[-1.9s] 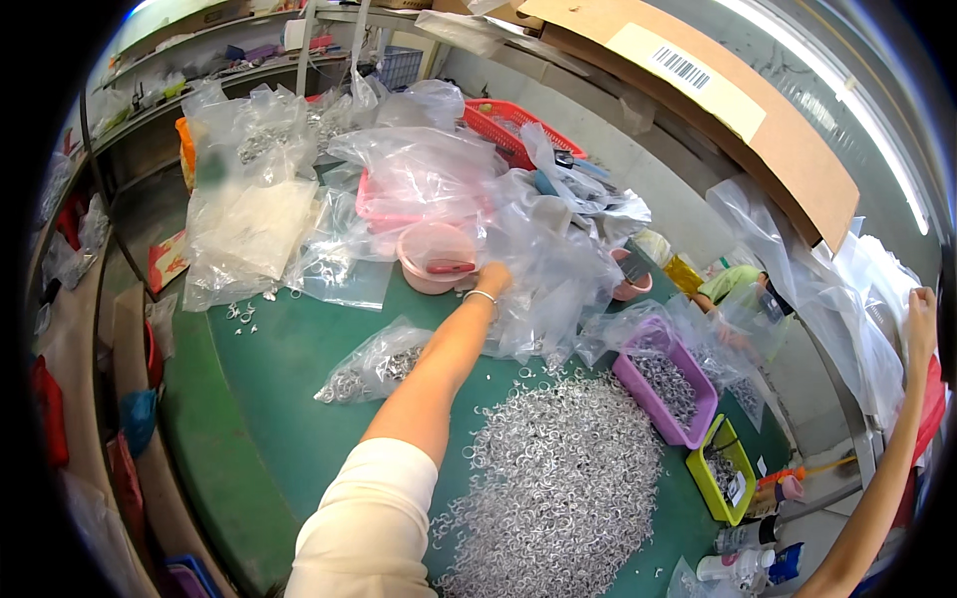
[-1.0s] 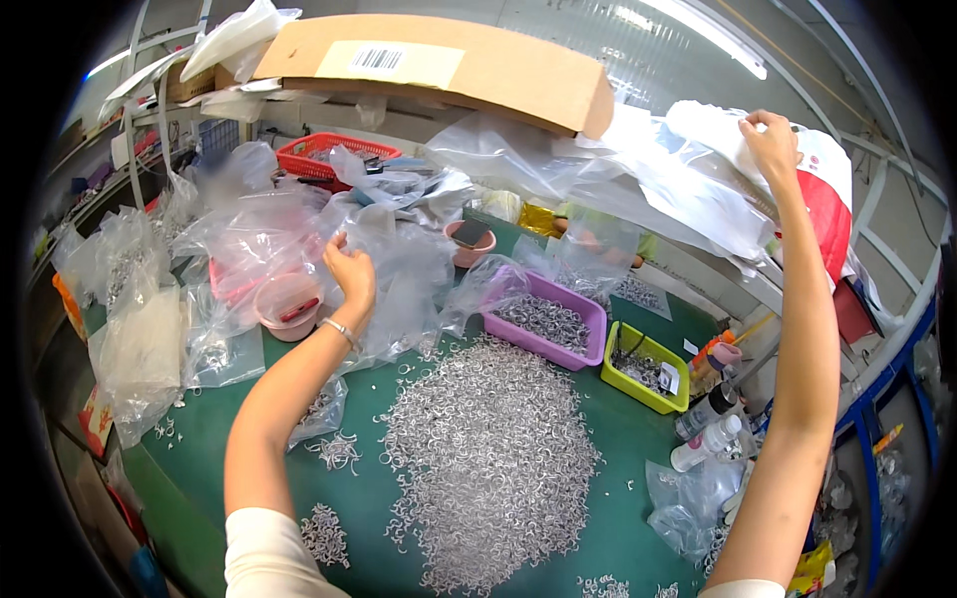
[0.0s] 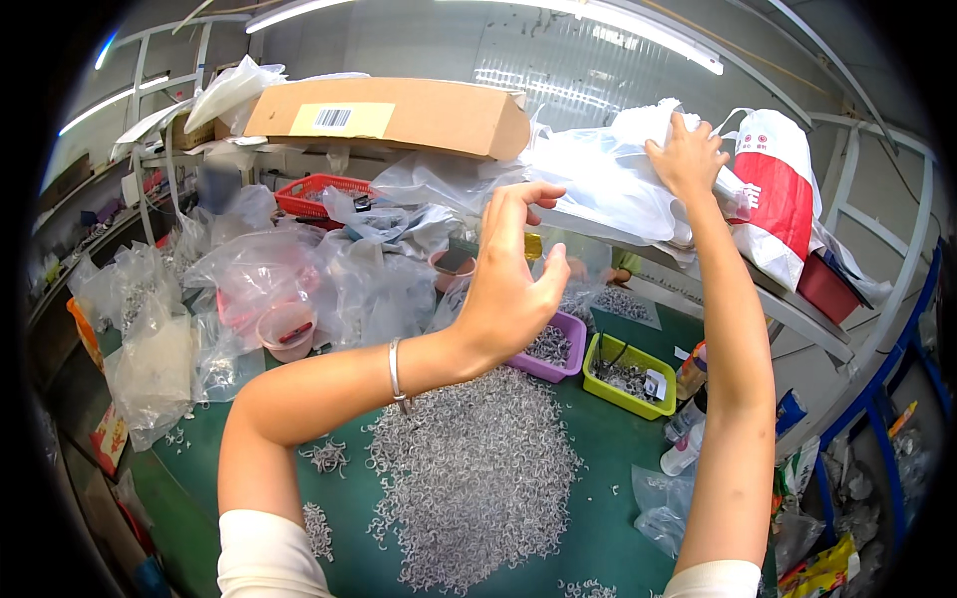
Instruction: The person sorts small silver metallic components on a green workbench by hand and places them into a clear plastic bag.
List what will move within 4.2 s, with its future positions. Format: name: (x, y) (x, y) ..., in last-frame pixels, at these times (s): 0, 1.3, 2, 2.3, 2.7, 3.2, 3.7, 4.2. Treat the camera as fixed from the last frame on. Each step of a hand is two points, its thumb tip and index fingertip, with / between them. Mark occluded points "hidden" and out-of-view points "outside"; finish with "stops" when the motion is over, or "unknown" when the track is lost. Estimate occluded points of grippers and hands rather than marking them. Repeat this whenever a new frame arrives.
rolled bundle of whitish plastic bags: (652, 127) (672, 122) (716, 133) (714, 127) (688, 127) (678, 128) stops
left hand: (555, 252)/(557, 192) (500, 283)/(505, 247) (712, 138)/(675, 111) (701, 108)/(685, 115) (654, 97)/(650, 97) (642, 125)/(629, 132) (633, 113)/(630, 123) (632, 111)/(632, 113)
right hand: (648, 145)/(677, 119) (686, 111)/(702, 114) (710, 130)/(733, 129) (669, 143)/(694, 126) (673, 133)/(716, 98) (683, 140)/(711, 122) (688, 135)/(713, 118) (689, 136)/(703, 103)

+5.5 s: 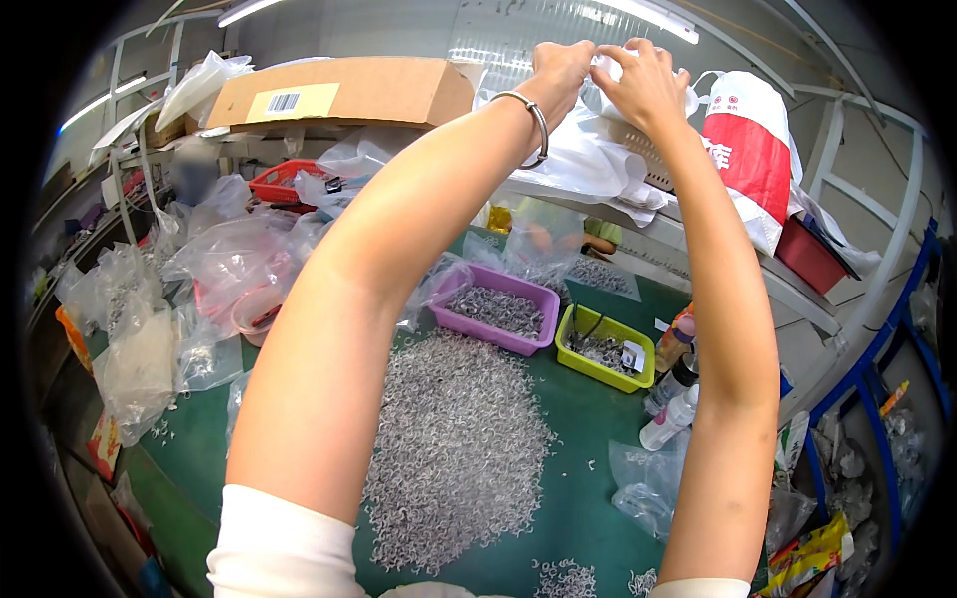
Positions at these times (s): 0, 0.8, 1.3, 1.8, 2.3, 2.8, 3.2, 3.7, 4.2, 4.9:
clear plastic bag: hidden hidden hidden hidden hidden (621, 62) (638, 64) (639, 68) (645, 72) (668, 83)
rolled bundle of whitish plastic bags: (616, 90) (616, 97) (626, 102) (629, 98) (627, 92) (635, 101) (653, 106) stops
left hand: (589, 53)/(587, 60) (593, 62)/(591, 73) (605, 47)/(603, 61) (604, 32)/(601, 50) (594, 50)/(600, 53) (640, 130)/(612, 82) (653, 130)/(623, 79) (654, 129)/(623, 85) (655, 131)/(623, 89) (649, 82)/(654, 61)
right hand: (594, 70)/(600, 51) (599, 75)/(607, 58) (611, 73)/(612, 59) (612, 68)/(611, 60) (611, 88)/(641, 83) (632, 71)/(631, 75) (629, 56)/(635, 44) (634, 35)/(636, 41) (637, 19)/(642, 28) (701, 35)/(684, 18)

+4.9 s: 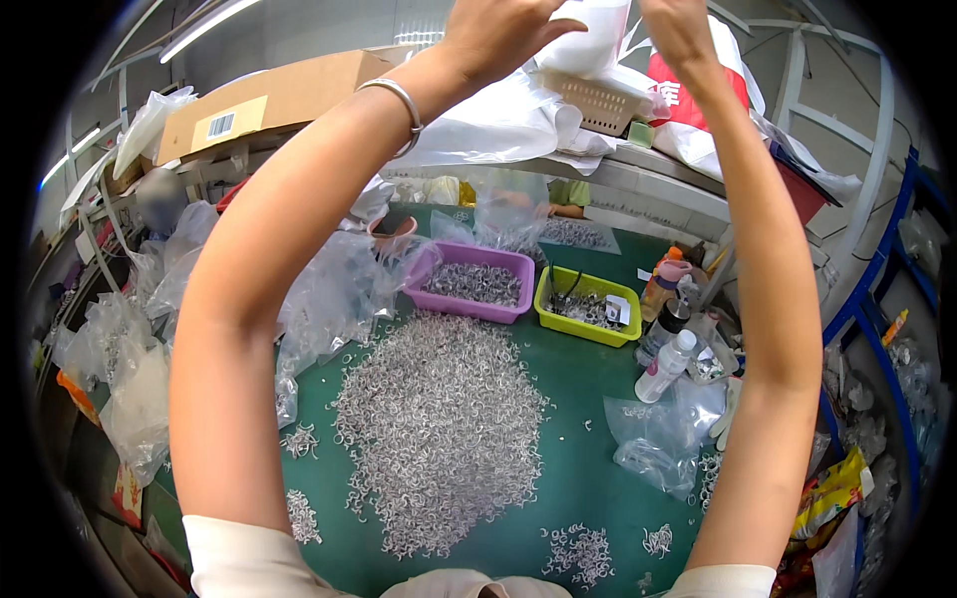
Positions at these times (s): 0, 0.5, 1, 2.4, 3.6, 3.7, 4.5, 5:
clear plastic bag: (592, 24) (594, 11) (582, 10) (335, 7) (260, 436) (290, 464) (317, 434) (297, 451)
rolled bundle of whitish plastic bags: (586, 54) (594, 38) (582, 42) (569, 37) (576, 42) stops
thin clear plastic strip: hidden hidden hidden outside (765, 75) (769, 69) (478, 191) (493, 235)
left hand: (571, 26)/(572, 4) (564, 13)/(576, 15) outside unknown
right hand: outside (567, 43)/outside (553, 53)/(600, 17) (561, 50)/(626, 2) (752, 126)/(735, 112) (755, 119)/(739, 101) (496, 180)/(486, 169) (570, 259)/(550, 229)

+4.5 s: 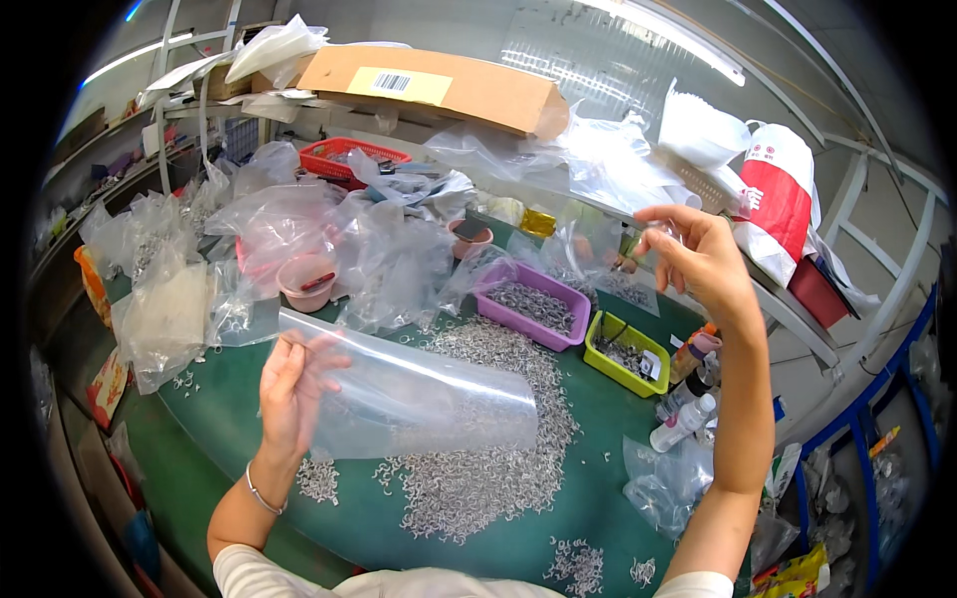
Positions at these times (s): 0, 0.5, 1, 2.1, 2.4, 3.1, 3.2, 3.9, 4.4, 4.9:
clear plastic bag: (407, 396) (372, 407) (353, 413) (454, 409) (447, 473) (464, 501) (468, 508) (490, 471) (518, 465) (506, 477)
thin clear plastic strip: (628, 239) (616, 273) (763, 386) (713, 394) hidden hidden hidden hidden hidden hidden
left hand: (294, 343)/(305, 338) (283, 357)/(291, 350) (270, 353)/(278, 332) (371, 386)/(366, 355) (398, 430)/(401, 369) (379, 443)/(426, 438) (407, 447)/(429, 434) (394, 408)/(403, 419) (488, 493)/(473, 438) (516, 537)/(526, 513)
right hand: (648, 238)/(635, 224) (670, 308)/(658, 282) (787, 401)/(780, 400) (714, 405)/(733, 394) (528, 479)/(476, 517) (531, 530)/(506, 525) (534, 536)/(525, 504) (549, 547)/(547, 557) (554, 512)/(543, 519) (539, 516)/(532, 536)

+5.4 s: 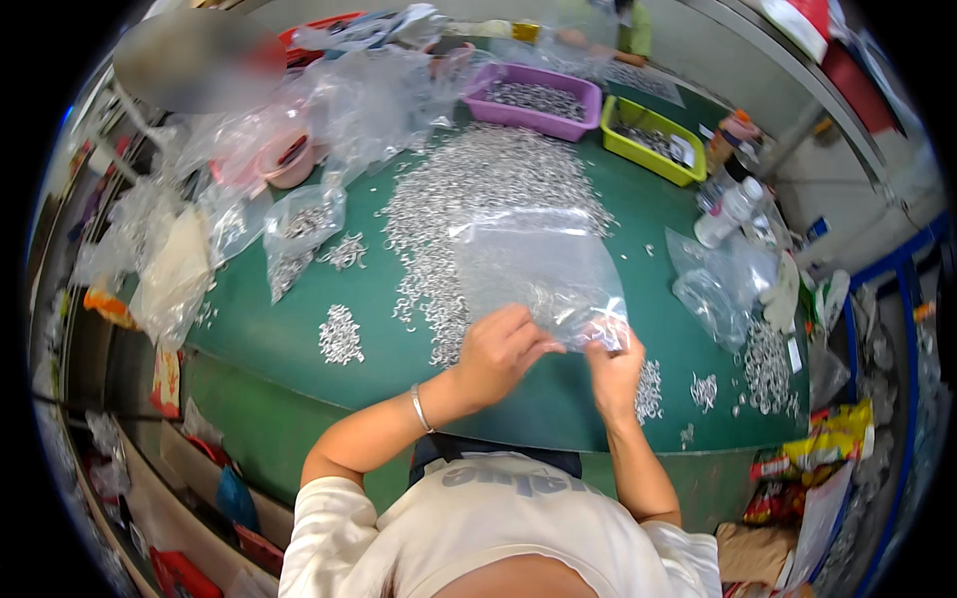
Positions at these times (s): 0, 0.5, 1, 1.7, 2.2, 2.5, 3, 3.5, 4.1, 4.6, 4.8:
clear plastic bag: (538, 280) (552, 294) (608, 263) (648, 224) (625, 224) (639, 234) stops
small bunch of silver metal components: (646, 390) (646, 390) (646, 390) (646, 390) (646, 390) (646, 390) (646, 390) (633, 379) (623, 387) stops
left hand: (536, 345)/(545, 336) (513, 239)/(530, 236) (605, 307)/(642, 305) (616, 335)/(646, 326) (586, 237)/(600, 223) (598, 218)/(615, 203) (617, 292)/(629, 231) (603, 380)/(623, 356) (568, 483)/(582, 487) (591, 440)/(608, 457) (589, 436)/(613, 449)
right hand: (580, 323)/(580, 338) (607, 330)/(607, 348) (625, 284)/(636, 261) (683, 203)/(629, 170) (651, 199)/(650, 193) (619, 251)/(615, 227) (666, 382)/(677, 349) (615, 397)/(650, 356) (602, 432)/(629, 385) (602, 426)/(622, 400) (598, 434)/(615, 412)

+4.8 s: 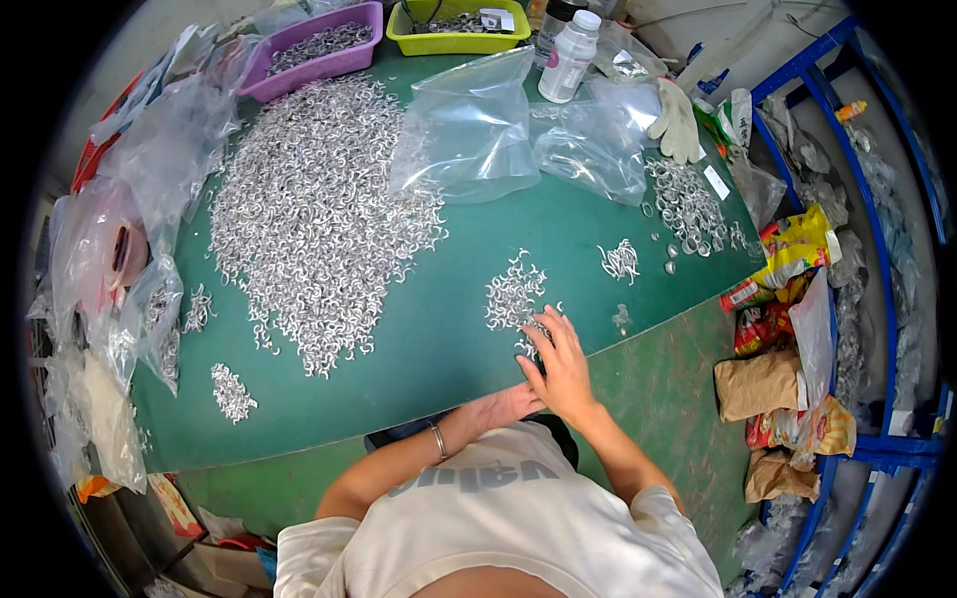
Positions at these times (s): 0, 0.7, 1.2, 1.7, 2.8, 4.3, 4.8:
small bunch of silver metal components: (517, 300) (514, 298) (512, 297) (508, 296) (498, 331) (504, 408) (505, 427)
left hand: (516, 359)/(550, 361) (517, 360)/(550, 358) (533, 395)/(558, 386) (511, 367)/(545, 375) (511, 372)/(539, 372) (523, 373)/(557, 379) (520, 401)/(542, 410)
right hand: (520, 358)/(526, 327) (523, 417)/(520, 403) (525, 414)/(523, 381) (520, 387)/(513, 354) (518, 412)/(509, 380) (522, 437)/(503, 407) (534, 362)/(533, 332)

